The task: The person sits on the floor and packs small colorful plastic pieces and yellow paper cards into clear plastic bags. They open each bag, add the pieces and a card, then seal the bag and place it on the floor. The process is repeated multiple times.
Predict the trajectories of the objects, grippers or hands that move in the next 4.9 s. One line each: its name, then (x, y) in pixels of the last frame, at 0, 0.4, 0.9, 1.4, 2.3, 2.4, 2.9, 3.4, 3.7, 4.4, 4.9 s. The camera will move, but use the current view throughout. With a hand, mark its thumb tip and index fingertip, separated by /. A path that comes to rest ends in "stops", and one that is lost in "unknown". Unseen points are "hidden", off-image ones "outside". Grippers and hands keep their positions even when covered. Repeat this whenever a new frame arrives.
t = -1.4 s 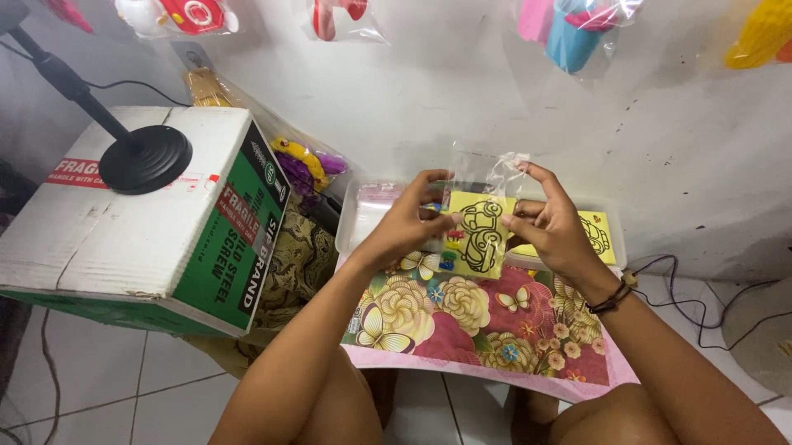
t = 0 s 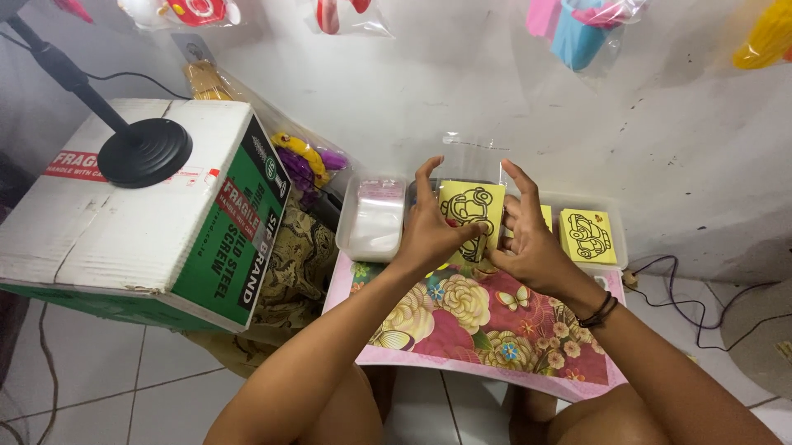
clear bag with yellow car card and colorful pieces: (470, 219) (474, 220) (482, 229) (477, 231) (481, 231) (481, 233) (479, 228) (479, 237) (484, 242) (474, 256) (465, 264)
left hand: (483, 228)/(438, 154) (487, 234)/(446, 155) (452, 195)/(437, 154) (444, 194)/(436, 151) (448, 199)/(433, 147) (447, 202)/(436, 150) (445, 199)/(451, 191) (441, 205)/(445, 206) (436, 191)/(436, 202) (444, 259)/(438, 268) (432, 256)/(427, 269)
right hand: (492, 254)/(503, 155) (503, 221)/(536, 150) (516, 219)/(533, 153) (513, 220)/(540, 149) (517, 219)/(528, 158) (513, 222)/(516, 171) (511, 219)/(503, 194) (508, 213)/(510, 209) (512, 214)/(505, 211) (502, 228)/(492, 227) (486, 254)/(483, 243)

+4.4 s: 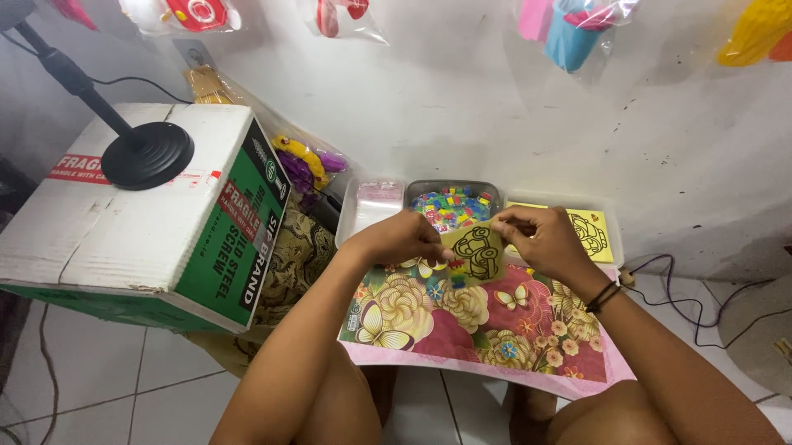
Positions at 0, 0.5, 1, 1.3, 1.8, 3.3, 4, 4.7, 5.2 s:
clear bag with yellow car card and colorful pieces: (473, 253) (464, 264) (485, 273) (521, 273) (678, 252) outside outside outside outside
left hand: (442, 256)/(437, 266) (431, 253)/(426, 267) (431, 274)/(426, 282) (427, 267)/(425, 259) (411, 265)/(405, 260) (360, 252)/(362, 250) (370, 248)/(369, 246) (367, 247)/(364, 246) (362, 245)/(360, 247)
right hand: (500, 225)/(490, 225) (484, 251)/(481, 240) (492, 255)/(504, 260) (523, 252)/(526, 210) (658, 233)/(663, 225) outside outside outside outside

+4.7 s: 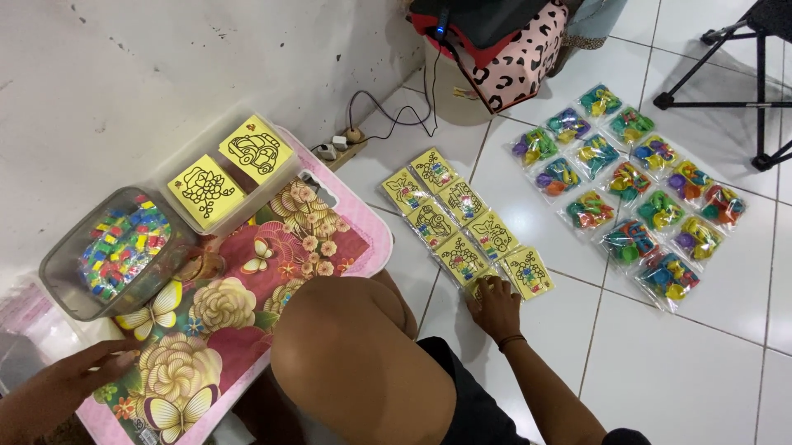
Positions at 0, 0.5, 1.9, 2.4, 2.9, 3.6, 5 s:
clear bag with yellow car card and colorful pieces: (484, 289) (493, 303) (493, 303) (493, 303) (493, 303) hidden hidden
left hand: (122, 360)/(130, 355) (117, 362)/(129, 359) (117, 369)/(128, 361) (93, 353)/(111, 343) (43, 318)/(48, 299) (118, 326)/(124, 324) (110, 324)/(127, 313)
right hand: (470, 297)/(481, 280) (518, 282)/(539, 253) (513, 275)/(529, 248) (509, 236)/(514, 214) (281, 207)/(261, 188) (258, 316)/(260, 299) (259, 290)/(265, 282)

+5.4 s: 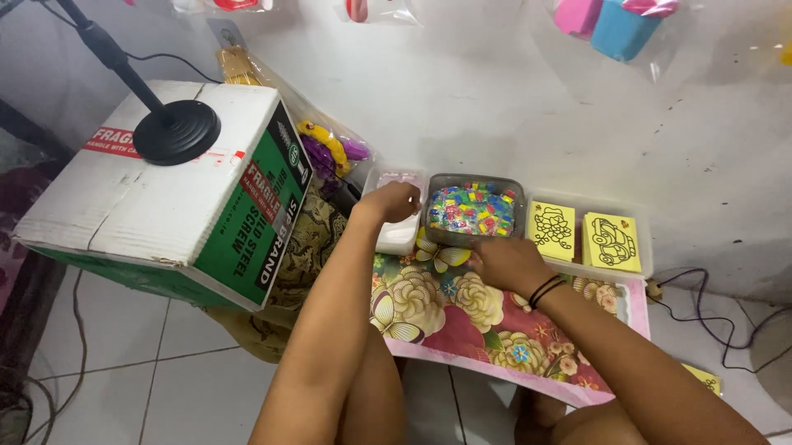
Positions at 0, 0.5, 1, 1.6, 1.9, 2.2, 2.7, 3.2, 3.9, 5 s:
empty clear plastic bag: (401, 198) (497, 234) (499, 215) (493, 206) (498, 202) (503, 203) (501, 211) (502, 211) (502, 221) (493, 219)
left hand: (412, 205)/(418, 211) (482, 258)/(482, 256) (505, 249)/(499, 238) (501, 215)/(499, 173) (508, 209)/(506, 180) (500, 202)/(498, 197) (490, 222)/(487, 220) (481, 225)/(482, 225) (492, 235)/(493, 236) (486, 206)/(477, 229)
right hand: (472, 262)/(475, 254) (506, 214)/(507, 246) (512, 217)/(509, 213) (513, 200)/(516, 194) (520, 189)/(524, 181) (534, 185)/(545, 166) (537, 192)/(525, 195) (529, 198)/(525, 201) (519, 212)/(486, 219) (511, 216)/(479, 219)

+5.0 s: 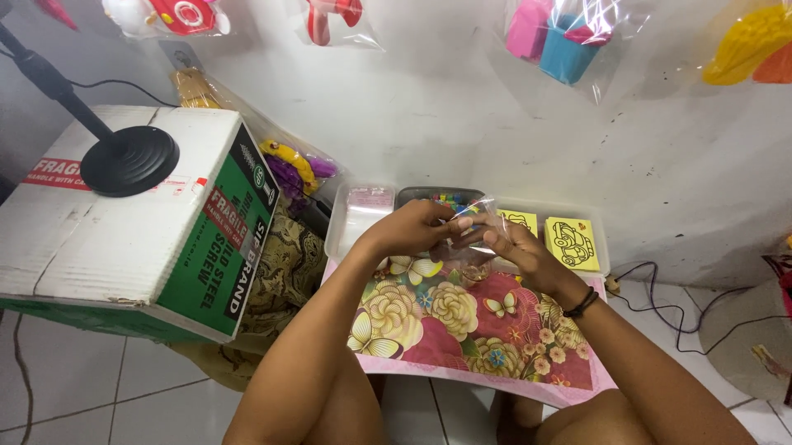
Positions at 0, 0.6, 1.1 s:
left hand: (463, 223)/(456, 245) (463, 220)/(453, 241) (462, 215)/(444, 231)
right hand: (488, 233)/(457, 235) (492, 240)/(461, 250) (491, 237)/(466, 207)

